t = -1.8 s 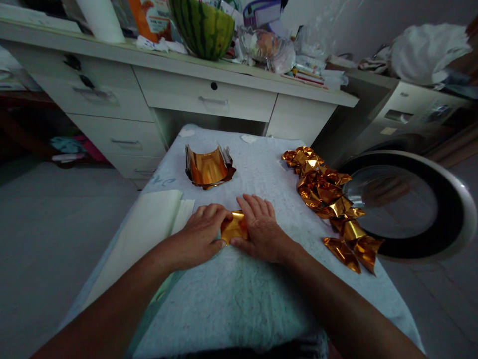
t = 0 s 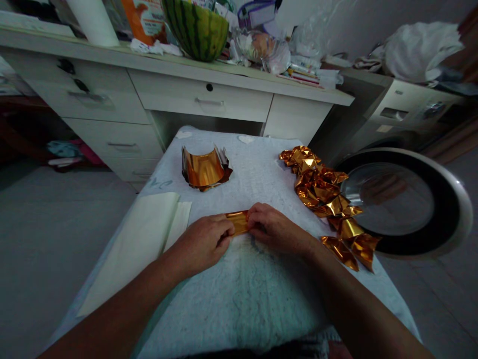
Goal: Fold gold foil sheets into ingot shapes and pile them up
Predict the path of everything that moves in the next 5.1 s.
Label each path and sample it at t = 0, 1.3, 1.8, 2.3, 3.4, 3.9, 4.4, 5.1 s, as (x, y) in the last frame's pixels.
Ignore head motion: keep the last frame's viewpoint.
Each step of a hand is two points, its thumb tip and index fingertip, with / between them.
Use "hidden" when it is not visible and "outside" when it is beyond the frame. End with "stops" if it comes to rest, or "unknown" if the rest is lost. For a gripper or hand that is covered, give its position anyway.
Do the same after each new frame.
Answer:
left hand: (227, 238)/(229, 243) (223, 229)/(219, 238) (222, 227)/(218, 239) (222, 227)/(217, 237) (222, 227)/(217, 234) (220, 228)/(217, 228) (220, 230)/(222, 233) (218, 230)/(217, 231)
right hand: (252, 229)/(253, 234) (253, 224)/(259, 229) (253, 224)/(260, 230) (252, 222)/(259, 229) (252, 224)/(259, 229) (253, 224)/(258, 227) (247, 227)/(243, 235) (232, 228)/(238, 225)

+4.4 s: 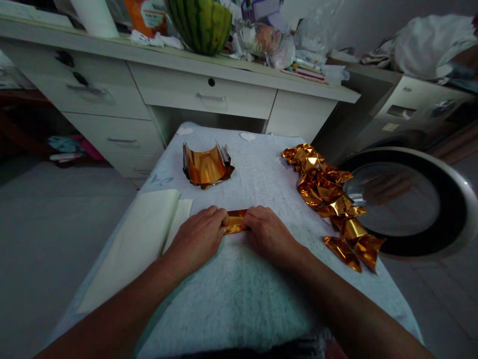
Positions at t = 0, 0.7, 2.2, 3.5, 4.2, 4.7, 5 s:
right hand: (249, 226)/(245, 233) (233, 227)/(240, 223) (234, 228)/(240, 224) (261, 224)/(266, 209) (243, 226)/(237, 228) (234, 228)/(234, 220) (227, 231)/(231, 212)

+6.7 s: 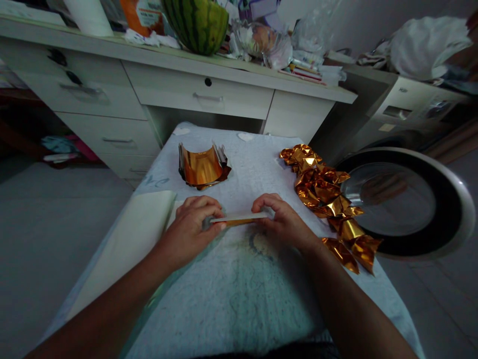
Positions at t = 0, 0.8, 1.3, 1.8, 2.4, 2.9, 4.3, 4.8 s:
gold foil sheet with white backing: (238, 218) (239, 221) (243, 212) (234, 199) (228, 204) (239, 214) (242, 225) (241, 226)
left hand: (225, 223)/(223, 224) (228, 215)/(226, 208) (216, 210)/(218, 203) (239, 224)/(240, 206) (224, 209)/(227, 207) (227, 208)/(230, 208) (228, 237)/(246, 229) (233, 239)/(247, 228)
right hand: (255, 218)/(254, 216) (255, 207)/(258, 209) (258, 203)/(262, 206) (246, 219)/(247, 213) (251, 218)/(247, 215) (258, 203)/(263, 203) (268, 233)/(263, 224) (265, 242)/(252, 233)

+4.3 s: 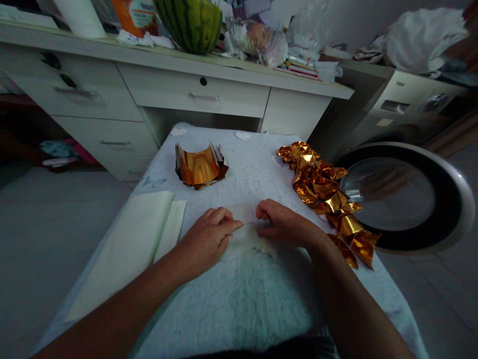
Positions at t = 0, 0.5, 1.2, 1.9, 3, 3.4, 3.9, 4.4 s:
left hand: (227, 235)/(244, 227) (232, 238)/(245, 227) (234, 229)/(239, 227) (228, 227)/(235, 225) (227, 225)/(236, 200) (228, 227)/(237, 211) (227, 224)/(235, 208) (229, 224)/(227, 226)
right hand: (266, 231)/(261, 222) (263, 239)/(250, 231) (256, 221)/(257, 224) (253, 221)/(255, 216) (251, 223)/(247, 213) (249, 226)/(248, 227) (250, 224)/(252, 228) (249, 223)/(254, 229)

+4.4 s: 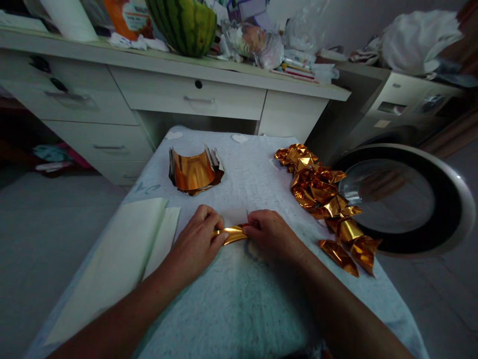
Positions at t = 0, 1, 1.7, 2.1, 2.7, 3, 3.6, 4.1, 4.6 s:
left hand: (225, 231)/(222, 233) (223, 229)/(222, 236) (222, 229)/(221, 236) (222, 228)/(221, 235) (223, 228)/(220, 234) (223, 228)/(220, 234) (223, 230)/(220, 234) (217, 231)/(212, 239) (216, 231)/(212, 238)

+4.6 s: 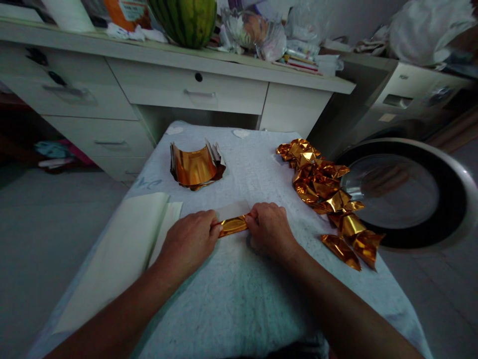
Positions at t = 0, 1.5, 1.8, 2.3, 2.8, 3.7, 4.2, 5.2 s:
left hand: (218, 225)/(215, 233) (232, 234)/(242, 228) (226, 239)/(240, 231) (198, 261)/(217, 242) (206, 256)/(220, 240) (207, 254)/(223, 243) (227, 248)/(235, 234) (220, 230)/(232, 225)
right hand: (249, 217)/(252, 223) (249, 217)/(252, 218) (247, 219)/(243, 222) (241, 220)/(242, 222) (224, 231)/(240, 220) (248, 226)/(249, 216) (256, 222)/(255, 209) (247, 229)/(243, 218)

